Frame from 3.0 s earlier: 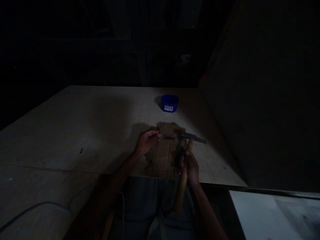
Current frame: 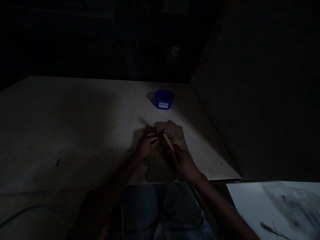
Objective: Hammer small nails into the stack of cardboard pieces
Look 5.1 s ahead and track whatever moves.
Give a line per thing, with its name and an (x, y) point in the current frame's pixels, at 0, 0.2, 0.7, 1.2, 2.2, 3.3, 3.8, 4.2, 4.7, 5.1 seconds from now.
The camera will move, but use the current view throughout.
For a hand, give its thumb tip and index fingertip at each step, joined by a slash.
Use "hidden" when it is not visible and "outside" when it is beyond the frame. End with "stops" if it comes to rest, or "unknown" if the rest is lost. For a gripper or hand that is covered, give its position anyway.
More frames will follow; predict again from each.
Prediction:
wooden-handled hammer: (174, 152) (177, 151) (183, 156) (180, 155) (197, 160) (204, 165) (204, 167) (204, 166) (202, 165) (201, 165)
small dark nail: (58, 162) (58, 162) (58, 162) (58, 162) (58, 162) hidden (70, 159) (131, 141) (156, 133) (158, 136)
left hand: (158, 139)/(161, 141) (158, 140)/(161, 141) (160, 141)/(162, 137) (163, 139)/(164, 137) (162, 141)/(161, 131) unknown
right hand: (170, 151)/(168, 154) (171, 150)/(169, 154) (177, 149)/(175, 157) (179, 146)/(175, 149) (196, 151)/(190, 161) (199, 154)/(200, 167) (199, 154)/(200, 165) (199, 153)/(198, 162) (199, 152)/(198, 158) (197, 151)/(196, 158)

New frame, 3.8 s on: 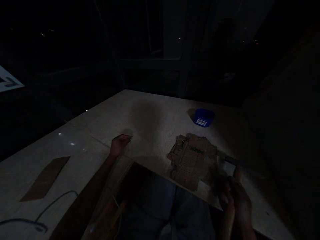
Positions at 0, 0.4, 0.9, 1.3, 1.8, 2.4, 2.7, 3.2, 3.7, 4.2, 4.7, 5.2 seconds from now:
wooden-handled hammer: (233, 193) (233, 193) (231, 190) (229, 188) (228, 188) (228, 187) (228, 187) (216, 170) (205, 164) (206, 165) (225, 193) (233, 214)
small dark nail: (131, 137) (171, 139) (191, 140) (192, 143) (193, 144) (192, 145) (191, 144) (190, 145) hidden hidden hidden hidden
left hand: (130, 138)/(130, 139) (167, 137)/(166, 136) (187, 141)/(185, 141) (189, 143)/(188, 143) (188, 146)/(191, 146) (188, 147)/(190, 146) (189, 148)/(189, 141) (188, 148)/(190, 143) (186, 149)/(189, 144) (187, 149)/(189, 144) (188, 149)/(190, 142) (180, 144)/(185, 138)
right hand: (229, 176)/(227, 189) (230, 175)/(227, 186) (229, 174)/(228, 182) (227, 172)/(225, 180) (226, 171)/(224, 179) (226, 172)/(224, 181) (225, 171)/(224, 179) (210, 162)/(207, 170) (198, 157)/(195, 160) (200, 158)/(198, 164) (224, 179)/(219, 190) (230, 198)/(224, 210)

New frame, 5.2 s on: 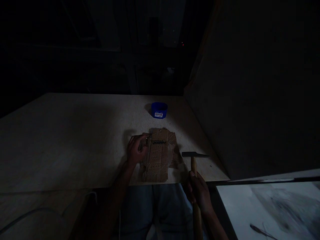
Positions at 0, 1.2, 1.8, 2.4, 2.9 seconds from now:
wooden-handled hammer: (195, 183) (216, 183) (172, 162) (168, 150) (171, 149)
stack of cardboard pieces: (157, 155) (188, 147) (191, 147) stops
left hand: (143, 145)/(146, 137) (189, 152)/(180, 135) (168, 176)/(164, 173) (172, 168)/(173, 172) (173, 170)/(175, 180)
right hand: (191, 172)/(190, 183) (213, 181)/(206, 177) (170, 155)/(167, 151) (167, 139)/(167, 135) (176, 153)/(174, 148)

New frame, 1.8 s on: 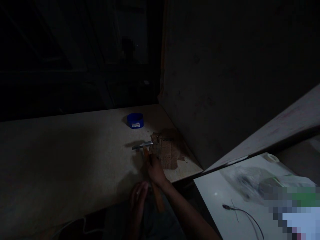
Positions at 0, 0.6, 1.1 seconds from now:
wooden-handled hammer: (151, 168) (149, 157) (148, 156)
left hand: (146, 183)/(145, 182) (148, 174)/(153, 178) (151, 176)/(156, 186)
right hand: (148, 163)/(146, 159) (146, 147)/(146, 144) (153, 159)/(151, 155)

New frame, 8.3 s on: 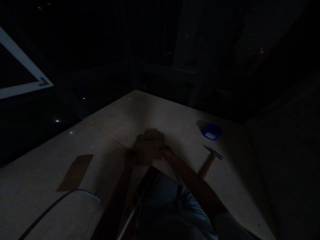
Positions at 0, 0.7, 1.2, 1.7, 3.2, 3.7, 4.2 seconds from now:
stack of cardboard pieces: (150, 147) (141, 148) stops
small dark nail: hidden hidden hidden hidden (121, 128) (100, 128) (100, 128)
right hand: (156, 145)/(155, 145) (148, 141)/(149, 139) (145, 143)/(142, 144) (147, 144)/(143, 145) (137, 127)/(138, 125) (143, 141)/(143, 140) unknown

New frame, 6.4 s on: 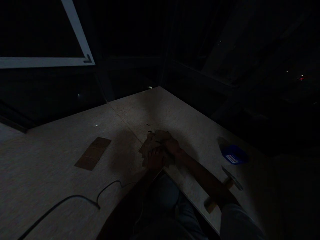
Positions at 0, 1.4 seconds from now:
right hand: (164, 143)/(163, 144) (155, 137)/(157, 138)

